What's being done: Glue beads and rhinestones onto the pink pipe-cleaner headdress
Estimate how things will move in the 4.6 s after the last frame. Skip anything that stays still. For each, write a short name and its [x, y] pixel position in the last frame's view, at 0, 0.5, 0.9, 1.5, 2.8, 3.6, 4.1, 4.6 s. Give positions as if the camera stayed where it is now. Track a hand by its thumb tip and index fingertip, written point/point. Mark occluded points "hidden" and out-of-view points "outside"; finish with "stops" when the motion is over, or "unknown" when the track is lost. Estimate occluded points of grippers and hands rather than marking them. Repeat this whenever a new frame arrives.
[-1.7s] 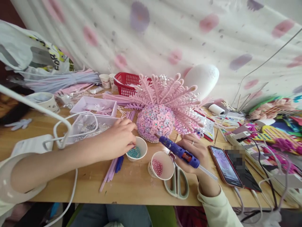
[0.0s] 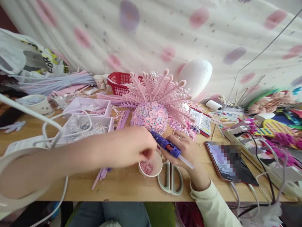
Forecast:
blue hot glue gun: [166, 144] [164, 144] [164, 145] [181, 145] [181, 145] [193, 140] [189, 140] [195, 140]
small pink bead: hidden [141, 125] [146, 126] [152, 124] [150, 122] [149, 118] [139, 120] [145, 114]
left hand: [142, 152]/[144, 161] [134, 125]/[140, 127] [137, 125]/[145, 127] [142, 127]/[148, 128] [146, 128]/[147, 125] [147, 129]/[145, 124] [142, 120]/[135, 121] [146, 119]/[143, 115]
right hand: [161, 144]/[167, 147] [160, 144]/[166, 147] [161, 145]/[167, 149] [173, 145]/[178, 148] [174, 145]/[179, 147] [185, 140]/[193, 149] [185, 140]/[180, 142] [196, 132]/[184, 142]

